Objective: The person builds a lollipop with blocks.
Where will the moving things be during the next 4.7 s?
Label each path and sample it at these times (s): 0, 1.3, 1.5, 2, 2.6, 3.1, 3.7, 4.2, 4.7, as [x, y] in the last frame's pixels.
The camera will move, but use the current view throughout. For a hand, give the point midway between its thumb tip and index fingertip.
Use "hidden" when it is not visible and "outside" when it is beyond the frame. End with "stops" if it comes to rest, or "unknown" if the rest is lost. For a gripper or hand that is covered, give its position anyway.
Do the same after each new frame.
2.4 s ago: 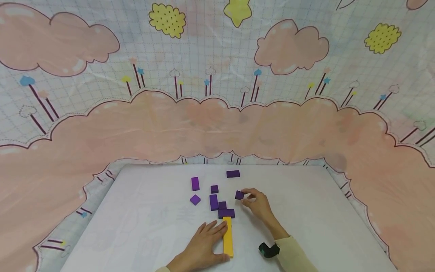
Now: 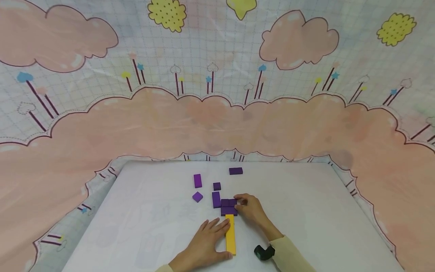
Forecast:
right hand: [230, 202] [234, 195] [234, 191] [229, 190] [229, 181] [233, 174] [234, 171] stops

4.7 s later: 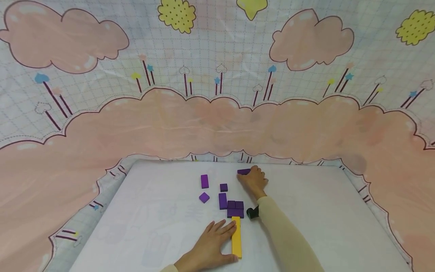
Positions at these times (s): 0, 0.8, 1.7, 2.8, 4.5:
dark purple rectangular block: [244, 172] [249, 172] [251, 179] [254, 190] [250, 202]
right hand: [240, 173] [245, 173] [246, 179] [250, 190] [246, 202]

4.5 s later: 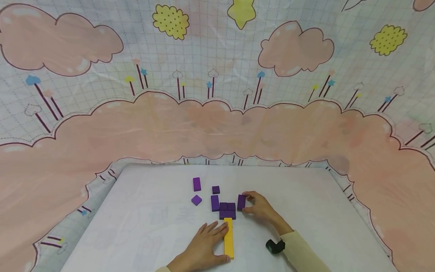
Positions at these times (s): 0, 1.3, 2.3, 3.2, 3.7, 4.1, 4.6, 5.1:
left hand: [226, 243] [226, 242] [226, 241] [226, 241] [226, 241] [221, 236] [209, 222] [200, 211]

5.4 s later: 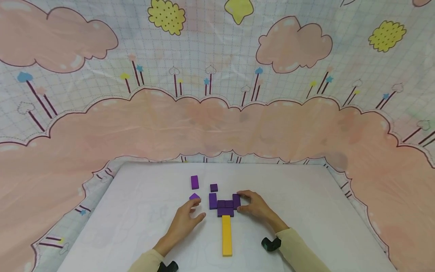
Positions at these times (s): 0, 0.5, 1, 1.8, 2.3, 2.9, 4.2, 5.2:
left hand: [199, 206] [205, 204] [206, 198] [206, 199] [207, 199] [207, 200] [208, 202] [203, 198]

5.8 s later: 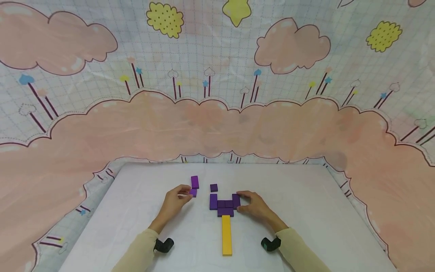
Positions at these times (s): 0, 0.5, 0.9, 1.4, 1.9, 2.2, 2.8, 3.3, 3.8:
light purple square block: [193, 193] [193, 193] [192, 193] [192, 194] [193, 195] [196, 194] [205, 194] [213, 194] [219, 193]
left hand: [187, 192] [186, 192] [187, 193] [187, 193] [188, 195] [191, 195] [200, 196] [208, 195] [214, 193]

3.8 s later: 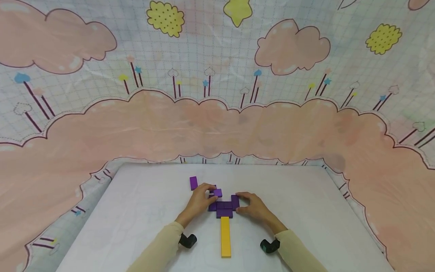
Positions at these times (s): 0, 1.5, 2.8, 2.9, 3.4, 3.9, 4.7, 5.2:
light purple square block: [217, 193] [227, 197] stops
left hand: [213, 193] [223, 196] [219, 193] [218, 191] [209, 187] [203, 185] [206, 188] [207, 188]

